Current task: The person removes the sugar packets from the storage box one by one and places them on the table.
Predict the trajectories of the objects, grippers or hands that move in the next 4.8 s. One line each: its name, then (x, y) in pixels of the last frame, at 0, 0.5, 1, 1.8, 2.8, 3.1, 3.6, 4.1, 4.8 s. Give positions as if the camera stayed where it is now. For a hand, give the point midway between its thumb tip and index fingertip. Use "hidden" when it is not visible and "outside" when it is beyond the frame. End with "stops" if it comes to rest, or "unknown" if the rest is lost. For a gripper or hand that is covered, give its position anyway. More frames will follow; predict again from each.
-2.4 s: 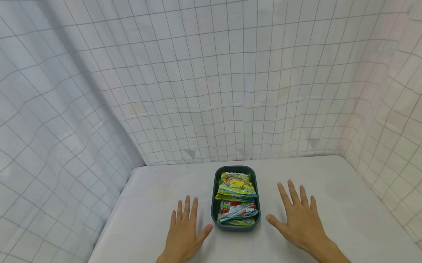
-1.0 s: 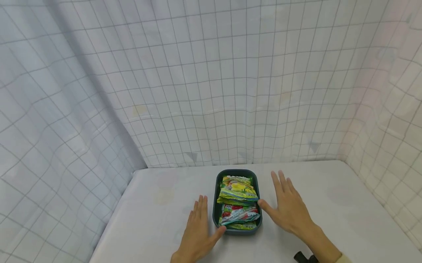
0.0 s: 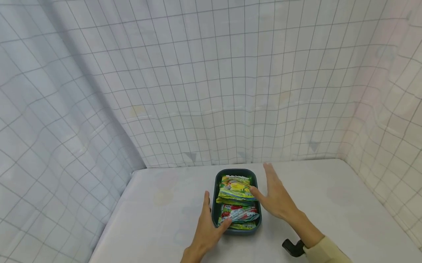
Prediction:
left hand: (211, 202) (214, 204) (217, 205) (220, 208) (221, 208) stops
right hand: (251, 175) (244, 173) (240, 173) (238, 177) (237, 182) (235, 183) stops

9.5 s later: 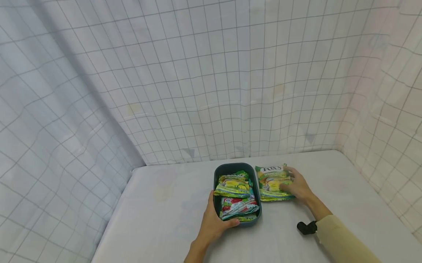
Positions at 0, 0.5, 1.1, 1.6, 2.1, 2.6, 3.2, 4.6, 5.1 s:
right hand: (275, 176) (277, 173) (271, 166) (259, 163) (241, 165) (234, 171) (233, 174) (231, 174) (227, 174)

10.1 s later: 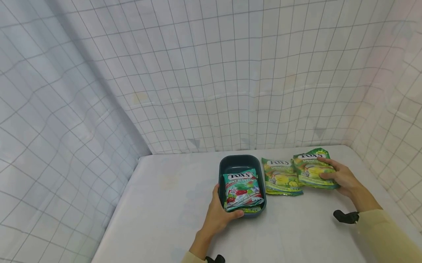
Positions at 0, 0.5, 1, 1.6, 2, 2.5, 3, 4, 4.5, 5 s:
right hand: (308, 165) (311, 168) (309, 171) (313, 169) (316, 166) (318, 163) (311, 156) (287, 151) (274, 151) (262, 150)

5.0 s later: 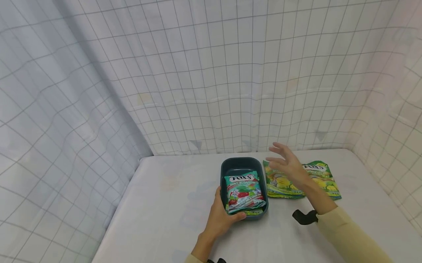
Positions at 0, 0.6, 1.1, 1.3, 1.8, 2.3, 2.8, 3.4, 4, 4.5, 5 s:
right hand: (264, 153) (254, 155) (247, 161) (246, 163) (244, 169) (240, 175) (240, 179) (240, 178) (239, 180) stops

